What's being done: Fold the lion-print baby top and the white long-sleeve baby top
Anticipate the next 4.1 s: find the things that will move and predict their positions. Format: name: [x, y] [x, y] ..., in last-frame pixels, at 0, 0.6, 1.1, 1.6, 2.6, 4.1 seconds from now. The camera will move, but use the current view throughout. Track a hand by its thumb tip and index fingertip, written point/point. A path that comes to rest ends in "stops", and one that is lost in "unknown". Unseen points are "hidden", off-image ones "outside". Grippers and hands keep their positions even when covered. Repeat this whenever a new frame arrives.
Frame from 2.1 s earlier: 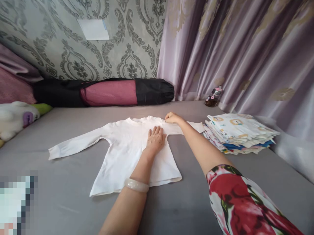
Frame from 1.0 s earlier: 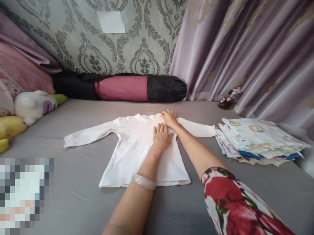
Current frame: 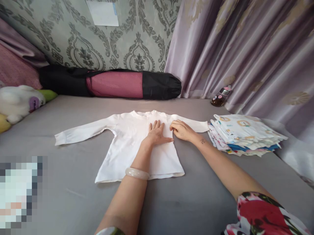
left hand: [173, 138]/[163, 124] [173, 139]/[162, 122] [159, 127]/[158, 121] [149, 126]/[150, 123] [141, 116]/[142, 113] [167, 129]/[169, 123]
right hand: [176, 130]/[170, 131] [163, 120]/[162, 114] [158, 119]/[157, 111] [150, 119]/[151, 113] [147, 155]/[142, 142] [195, 128]/[191, 124]

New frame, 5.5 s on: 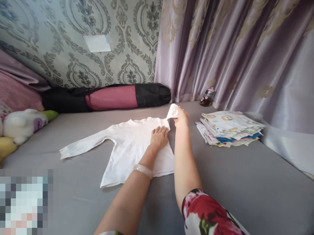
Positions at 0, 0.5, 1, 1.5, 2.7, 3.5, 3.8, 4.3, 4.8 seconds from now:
white long-sleeve baby top: [138, 148] [147, 149] [151, 147] [146, 147] [143, 148] stops
left hand: [167, 132]/[168, 129] [163, 126]/[163, 123] unknown
right hand: [175, 103]/[174, 106] [188, 103]/[186, 107] [174, 99]/[173, 106] [167, 104]/[167, 107] [138, 130]/[136, 135] [152, 126]/[157, 120] [151, 127]/[157, 120] [151, 126]/[158, 120] [150, 126]/[155, 119]

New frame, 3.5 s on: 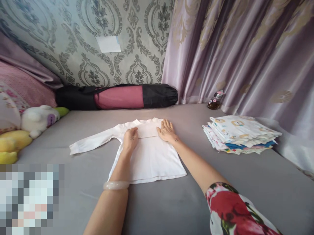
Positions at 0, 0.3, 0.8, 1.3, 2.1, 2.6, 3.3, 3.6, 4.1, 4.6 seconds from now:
left hand: [136, 132]/[139, 129] [134, 133]/[138, 129] [134, 133]/[138, 129] [135, 132]/[136, 128] [143, 134]/[141, 129] [143, 134]/[137, 129] [131, 126]/[126, 125] [115, 128]/[113, 130] [89, 138]/[80, 141] [88, 143]/[72, 143]
right hand: [158, 127]/[162, 121] [157, 127]/[162, 121] [157, 127]/[164, 121] [155, 127]/[161, 120] [149, 131]/[152, 124] [155, 127]/[162, 121] [140, 135]/[142, 128] [131, 135]/[134, 128] [131, 128]/[134, 123] [131, 129]/[134, 123]

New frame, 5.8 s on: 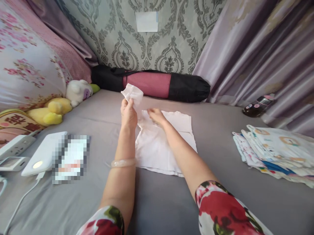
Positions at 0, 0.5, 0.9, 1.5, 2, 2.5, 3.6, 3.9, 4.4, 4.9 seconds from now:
left hand: [132, 97]/[133, 99] [169, 107]/[170, 110] [145, 118]/[144, 115] [144, 123]/[143, 123] [143, 120]/[144, 119] [139, 120]/[139, 119] [156, 117]/[151, 112] [152, 115]/[148, 110] [143, 118]/[143, 117] [142, 127]/[139, 129]
right hand: [147, 111]/[147, 112] [184, 114]/[171, 113] [181, 112]/[173, 112] [177, 122]/[178, 117] [178, 122]/[178, 118] [182, 122]/[181, 119] [168, 123]/[170, 117] [171, 123]/[175, 118] stops

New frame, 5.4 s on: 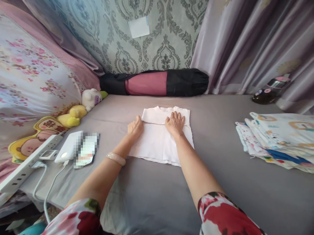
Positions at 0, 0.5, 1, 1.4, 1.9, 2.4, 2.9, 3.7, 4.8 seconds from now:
left hand: [141, 122]/[140, 121] [136, 124]/[138, 122] [164, 117]/[161, 112] [162, 115]/[160, 110] [153, 124]/[151, 117] [141, 137]/[135, 135] [138, 140]/[134, 143] [137, 152]/[139, 149] [128, 146]/[133, 143]
right hand: [169, 118]/[172, 113] [168, 118]/[172, 113] [168, 117]/[172, 113] [168, 118]/[172, 113] [165, 120]/[170, 114] [171, 140]/[170, 131] [193, 153]/[188, 149] [190, 163]/[189, 158] [202, 160]/[195, 157]

